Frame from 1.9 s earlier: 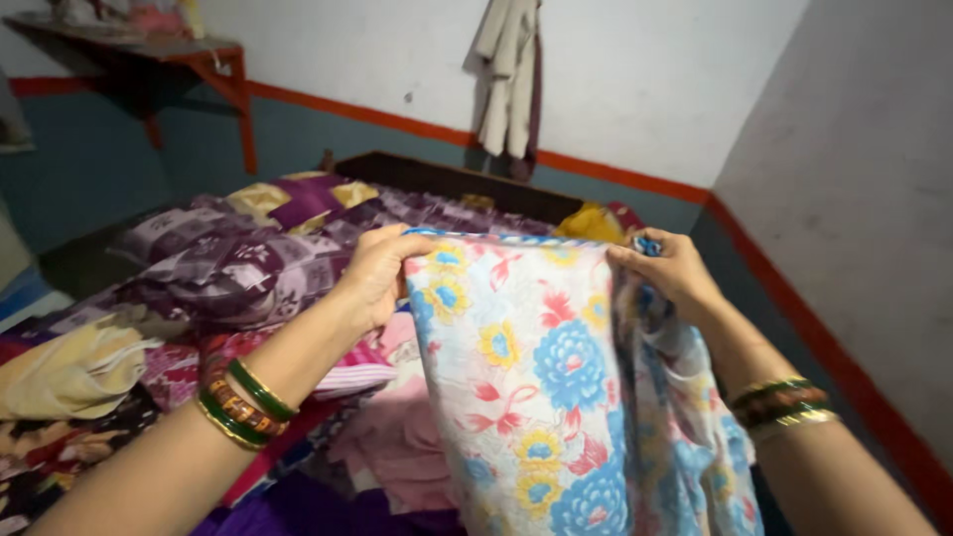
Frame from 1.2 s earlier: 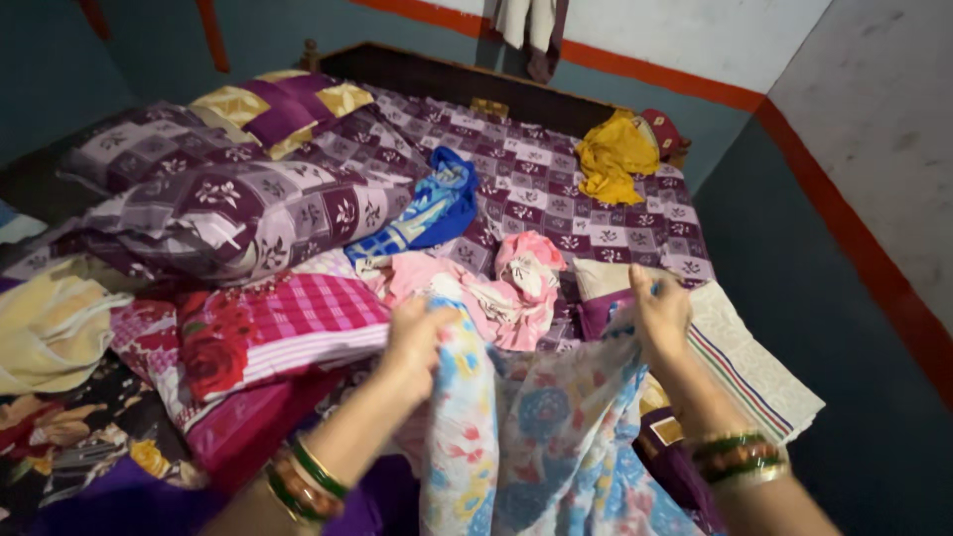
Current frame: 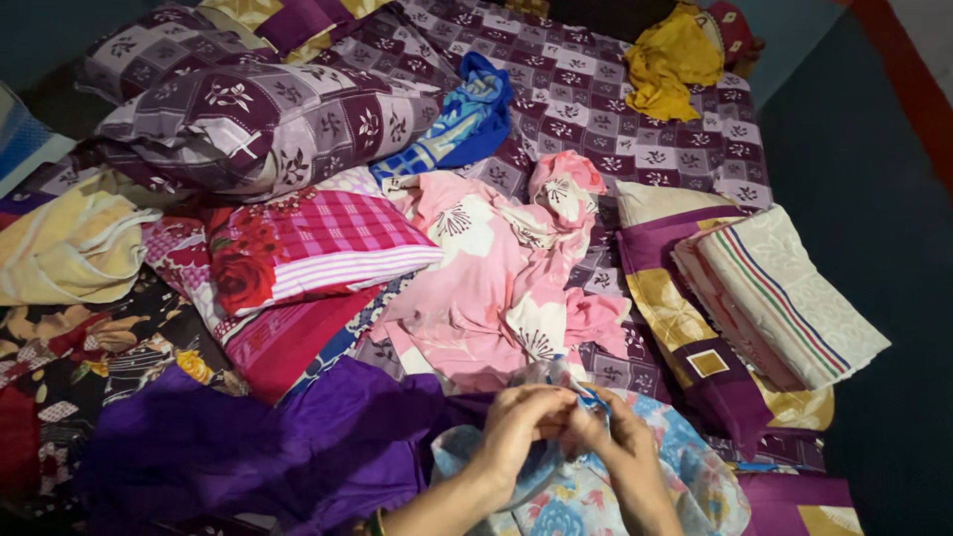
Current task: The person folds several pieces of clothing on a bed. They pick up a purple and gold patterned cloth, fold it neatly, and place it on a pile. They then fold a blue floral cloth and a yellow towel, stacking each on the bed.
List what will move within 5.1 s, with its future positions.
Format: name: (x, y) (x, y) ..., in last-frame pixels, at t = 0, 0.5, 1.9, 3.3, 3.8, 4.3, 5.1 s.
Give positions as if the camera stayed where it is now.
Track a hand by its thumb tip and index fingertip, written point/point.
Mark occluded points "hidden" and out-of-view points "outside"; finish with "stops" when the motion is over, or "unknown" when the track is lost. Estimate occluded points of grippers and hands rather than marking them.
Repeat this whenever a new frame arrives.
blue floral cloth: (578, 476) (611, 457) outside outside (891, 219) outside outside
left hand: (557, 396)/(575, 404) (571, 423)/(586, 362) unknown
right hand: (575, 419)/(574, 390) (640, 427)/(638, 390) outside unknown

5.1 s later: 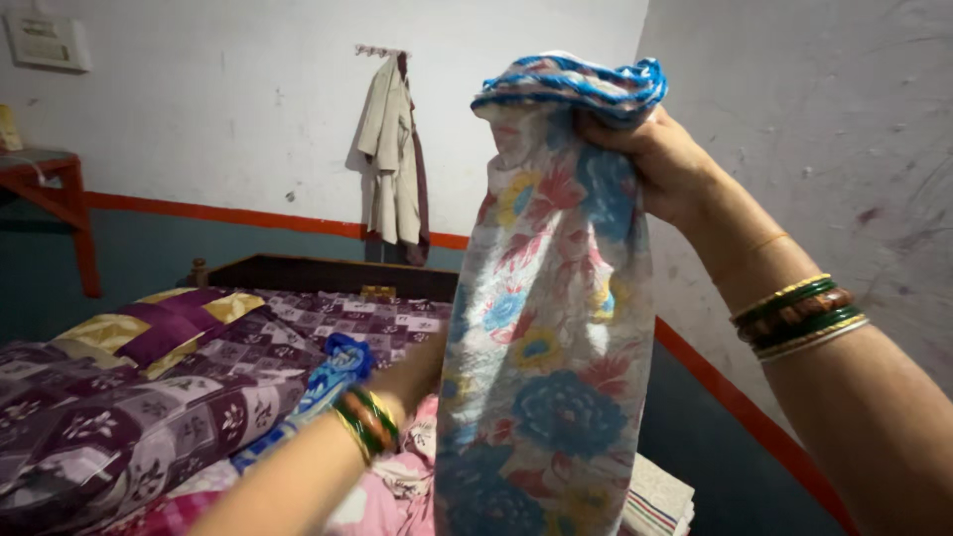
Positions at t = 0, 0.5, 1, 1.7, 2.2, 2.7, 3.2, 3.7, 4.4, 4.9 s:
blue floral cloth: (551, 313) (567, 394) (502, 407) (507, 443) (525, 434) (535, 364) (493, 375) (498, 507) (538, 429) (631, 520)
left hand: (514, 207)/(545, 211) (518, 342)/(544, 356) (481, 322)/(509, 334) (464, 306)/(495, 324) (406, 280)/(437, 293) (492, 426)/(533, 440) (460, 345)/(493, 342) (469, 370)/(492, 365) (455, 441)/(468, 445) (537, 478)/(558, 480)
right hand: (585, 123)/(569, 110) (611, 237)/(621, 234) (612, 266)/(592, 280) (564, 321)/(545, 321) (572, 314)/(556, 289) (620, 307)/(589, 278) (575, 412)/(593, 383) (530, 478)/(501, 392) (570, 402)/(558, 383) (722, 528)/(702, 523)

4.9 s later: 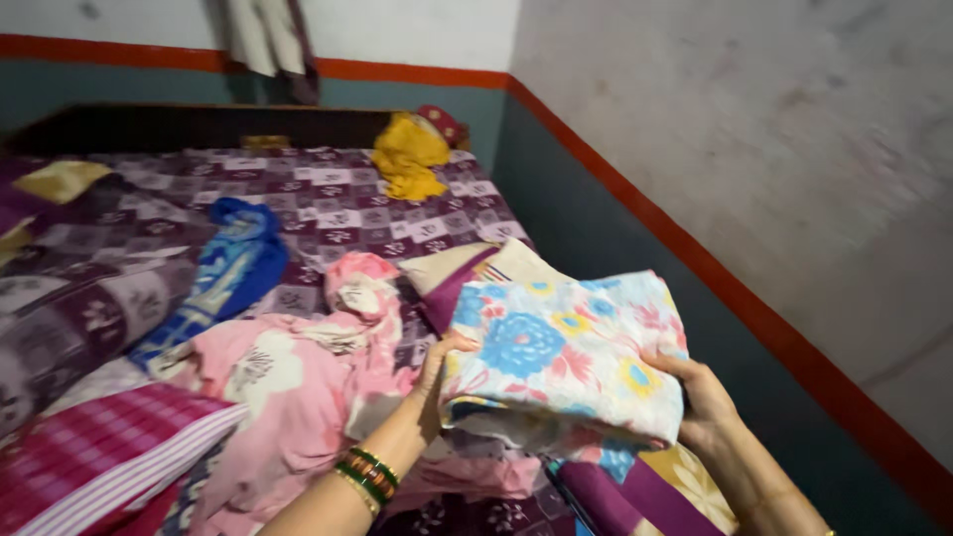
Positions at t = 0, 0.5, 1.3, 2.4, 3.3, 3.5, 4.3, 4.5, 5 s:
blue floral cloth: (563, 362) (672, 401) (571, 280) (569, 261) (487, 387) stops
left hand: (469, 344)/(490, 341) (584, 365)/(604, 365) (508, 249)/(494, 242) (546, 265)/(530, 244) (365, 390)/(316, 367) (288, 482)/(232, 458) outside outside outside
right hand: (646, 355)/(626, 351) (728, 423)/(703, 415) (600, 304)/(593, 298) (567, 297)/(582, 277) (553, 343)/(551, 304) (504, 402)/(500, 354) outside/(306, 516) outside outside

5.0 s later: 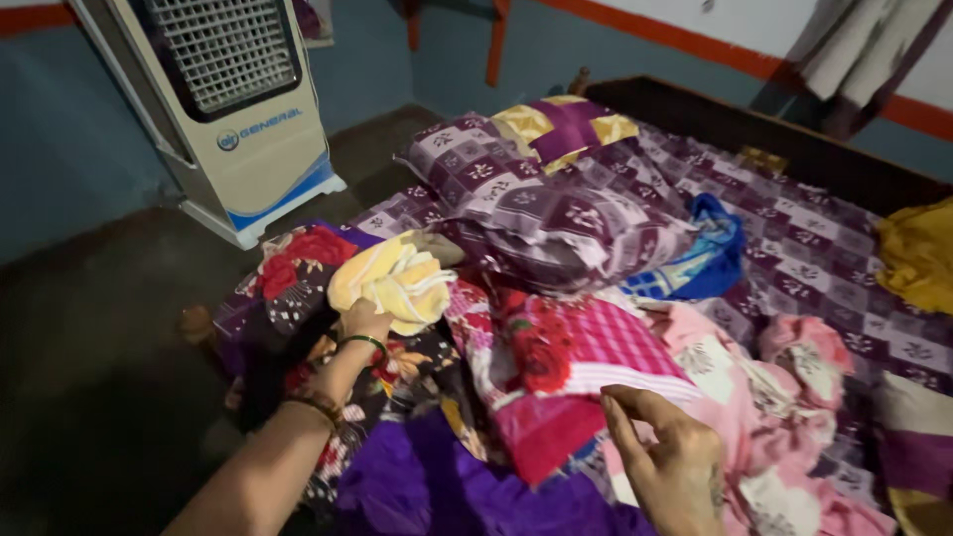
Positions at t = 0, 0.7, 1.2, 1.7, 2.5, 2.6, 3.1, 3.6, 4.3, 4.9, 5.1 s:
yellow towel: (393, 281) (383, 292) (472, 271) (867, 415) outside outside outside outside outside outside outside
left hand: (388, 318)/(374, 311) (369, 313)/(364, 321) (534, 199)/(533, 212) outside outside outside outside outside outside outside outside
right hand: (613, 406)/(614, 390) (529, 354)/(532, 337) (571, 286)/(596, 237) outside outside unknown

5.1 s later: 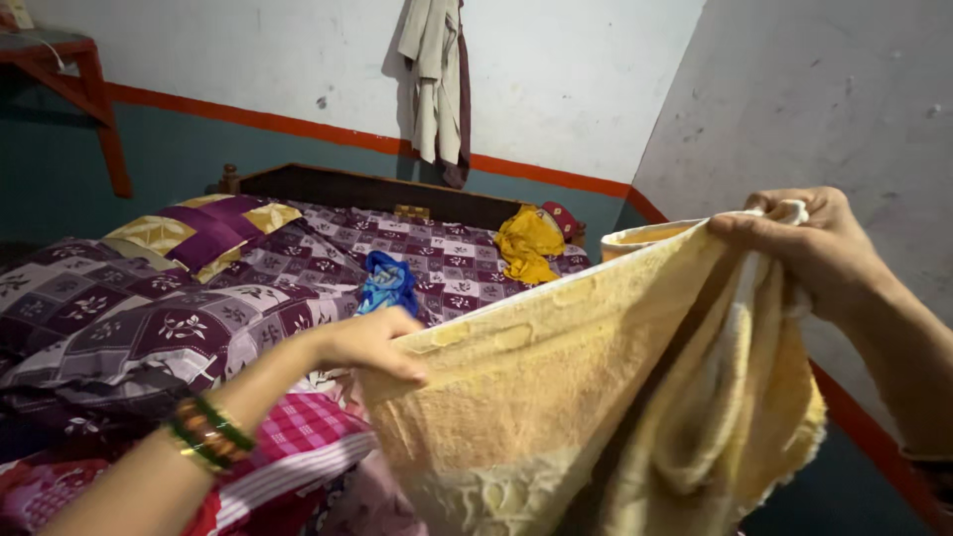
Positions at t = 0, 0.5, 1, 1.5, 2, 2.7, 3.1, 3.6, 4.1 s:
yellow towel: (610, 387) (521, 443) (531, 498) (534, 530) outside (575, 448) (660, 390) (678, 409) (693, 388)
left hand: (428, 381)/(432, 374) (398, 358)/(406, 365) (493, 433)/(493, 442) (508, 456)/(516, 455) (510, 477)/(517, 481) (514, 433)/(523, 418) (558, 461)/(564, 444) (457, 446)/(471, 448) (619, 413)/(612, 383)
right hand: (716, 224)/(724, 239) (595, 288)/(606, 296) (518, 415)/(518, 398) (517, 455)/(506, 428) (524, 483)/(510, 472) (629, 351)/(617, 345) (747, 203)/(733, 206) (902, 184)/(898, 183) (757, 176)/(750, 172)

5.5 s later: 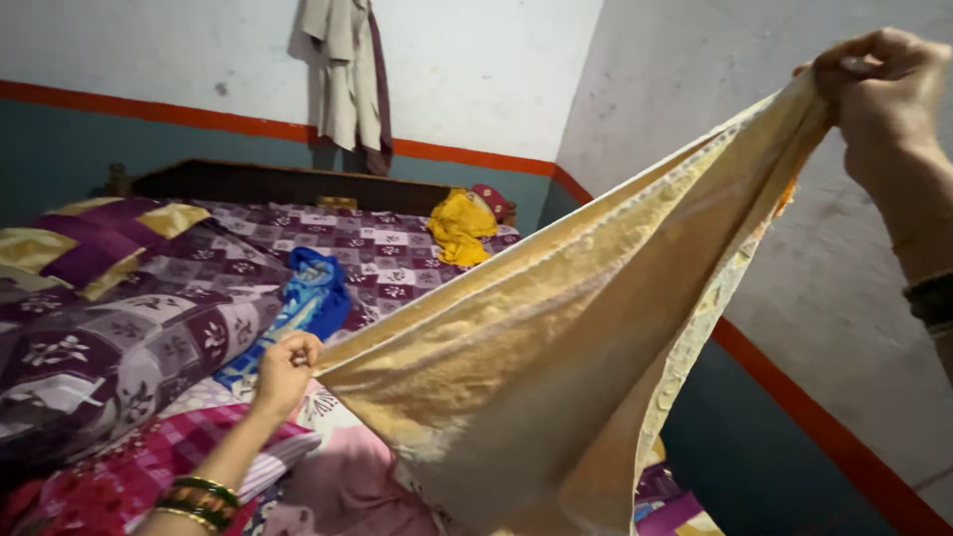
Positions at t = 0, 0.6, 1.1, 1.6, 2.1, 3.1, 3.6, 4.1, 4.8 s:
yellow towel: (573, 350) (488, 337) (477, 367) (487, 360) (475, 394) (559, 360) (602, 418) (562, 350) outside
left hand: (312, 360)/(320, 356) (152, 246)/(163, 258) (434, 223)/(433, 230) (530, 231)/(525, 201) (482, 261)/(484, 239) (450, 229)/(459, 232) (457, 235)/(455, 236) (442, 220)/(447, 207) outside
right hand: (823, 70)/(820, 64) (862, 157)/(858, 153) (540, 201)/(531, 188) (525, 235)/(516, 184) (513, 244)/(509, 178) (773, 252)/(762, 248) (748, 234)/(732, 237) (726, 250)/(713, 249) outside

